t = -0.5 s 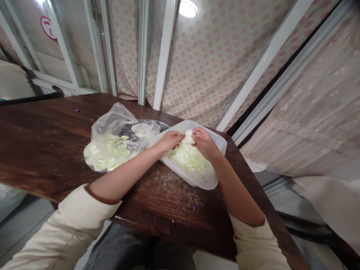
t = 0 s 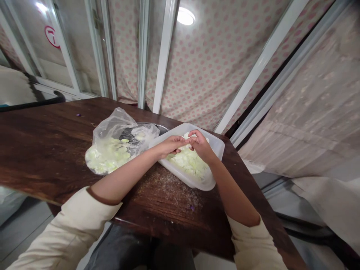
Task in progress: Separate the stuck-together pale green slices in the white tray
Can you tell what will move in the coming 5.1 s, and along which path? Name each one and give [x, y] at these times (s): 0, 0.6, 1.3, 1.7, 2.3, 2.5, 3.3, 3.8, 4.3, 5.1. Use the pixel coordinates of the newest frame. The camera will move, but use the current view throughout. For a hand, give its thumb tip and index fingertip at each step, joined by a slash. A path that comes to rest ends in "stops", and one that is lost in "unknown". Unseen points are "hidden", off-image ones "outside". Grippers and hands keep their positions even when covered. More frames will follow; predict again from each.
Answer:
left hand: [190, 141]/[187, 146] [187, 141]/[183, 145] [186, 140]/[182, 142] [186, 142]/[182, 143] [186, 142]/[181, 138] [186, 143]/[180, 138] [186, 138]/[185, 125] [190, 140]/[187, 143] stops
right hand: [187, 139]/[190, 137] [188, 140]/[187, 136] [191, 138]/[192, 135] [191, 140]/[188, 143] [188, 141]/[184, 142] [190, 139]/[187, 141] [185, 139]/[184, 143] [189, 138]/[190, 143] [194, 134]/[198, 144] [194, 134]/[194, 142]

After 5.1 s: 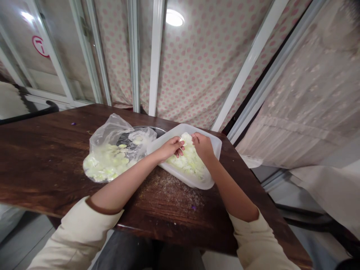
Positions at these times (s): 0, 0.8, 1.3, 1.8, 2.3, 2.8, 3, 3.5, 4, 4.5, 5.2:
right hand: [191, 135]/[191, 143] [190, 135]/[191, 138] [187, 137]/[190, 144] [184, 139]/[187, 143] [192, 134]/[194, 142] [186, 138]/[190, 145] [190, 136]/[194, 144] [185, 139]/[192, 147] [188, 136]/[193, 145] [186, 137]/[186, 141] [190, 134]/[193, 142]

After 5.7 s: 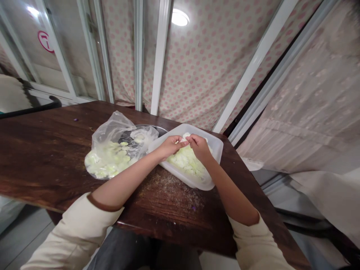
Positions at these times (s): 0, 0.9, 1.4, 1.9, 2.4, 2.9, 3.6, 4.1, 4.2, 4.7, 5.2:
small stack of pale green slices: [184, 140] [185, 139] [183, 141] [186, 140] [187, 143] [186, 144] [187, 142] [184, 148] stops
left hand: [189, 142]/[183, 145] [187, 139]/[181, 146] [182, 131]/[187, 135] [187, 140]/[184, 145] [189, 142]/[185, 146] [188, 141]/[184, 146] [191, 145]/[188, 148] [186, 146]/[182, 147] stops
right hand: [188, 138]/[191, 145] [190, 137]/[193, 144] [185, 141]/[187, 146] [190, 137]/[192, 145] [189, 137]/[189, 142] [192, 136]/[193, 142] [190, 137]/[193, 145] [194, 134]/[195, 141] [195, 133]/[195, 141] [191, 136]/[193, 141] [192, 136]/[192, 143]

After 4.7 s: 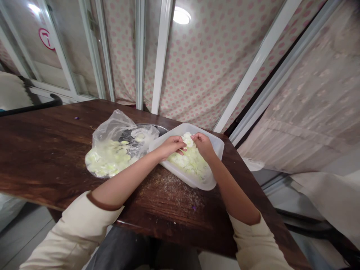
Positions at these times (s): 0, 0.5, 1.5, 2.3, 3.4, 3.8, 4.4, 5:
small stack of pale green slices: [184, 147] [185, 147] [184, 143] [187, 141] [182, 140] stops
left hand: [187, 145]/[183, 146] [188, 144]/[184, 146] [193, 149]/[189, 150] [190, 142]/[185, 146] [186, 144]/[193, 127] [187, 142]/[189, 131] [186, 141]/[184, 145] [184, 144]/[182, 139]
right hand: [192, 135]/[194, 140] [193, 135]/[193, 142] [186, 141]/[189, 140] [190, 138]/[191, 145] [185, 141]/[182, 144] [187, 140]/[187, 144] [189, 140]/[190, 143] [186, 142]/[187, 145]

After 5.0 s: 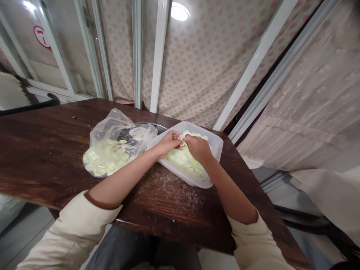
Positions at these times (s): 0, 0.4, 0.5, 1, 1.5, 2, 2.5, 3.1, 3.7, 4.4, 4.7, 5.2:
small stack of pale green slices: [181, 139] [181, 141] [180, 138] [174, 139] [174, 138] [177, 136] [180, 139] [182, 137] [183, 138] stops
left hand: [183, 142]/[180, 137] [181, 142]/[183, 139] [183, 141]/[182, 136] [186, 141]/[181, 134] [184, 139]/[182, 135] [178, 131]/[181, 128] [182, 130]/[188, 126] [185, 136]/[181, 140] [187, 140]/[183, 139] stops
right hand: [185, 140]/[186, 144] [189, 135]/[189, 141] [190, 134]/[187, 140] [191, 132]/[193, 139] [186, 136]/[188, 142] [188, 135]/[186, 141] [183, 140]/[184, 142] [188, 134]/[189, 138] [185, 137]/[189, 140] [185, 138]/[185, 142] [186, 136]/[192, 141] [193, 132]/[198, 133]

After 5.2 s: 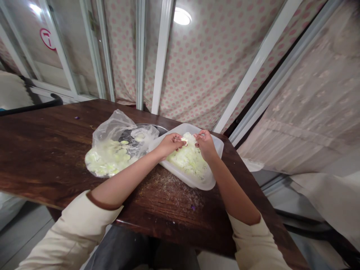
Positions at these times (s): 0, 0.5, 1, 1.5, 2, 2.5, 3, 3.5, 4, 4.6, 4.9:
left hand: [188, 142]/[183, 141] [187, 145]/[183, 141] [188, 145]/[182, 143] [189, 145]/[184, 147] [190, 143]/[186, 148] [187, 141]/[183, 142] [184, 136]/[178, 143] [189, 141]/[180, 146] stops
right hand: [194, 134]/[200, 135] [186, 140]/[185, 144] [192, 135]/[197, 142] [186, 140]/[186, 144] [188, 139]/[189, 144] [191, 137]/[191, 143] [189, 139]/[189, 144] [188, 140]/[188, 145] [192, 136]/[189, 141] [190, 137]/[191, 144] [196, 135]/[197, 141]

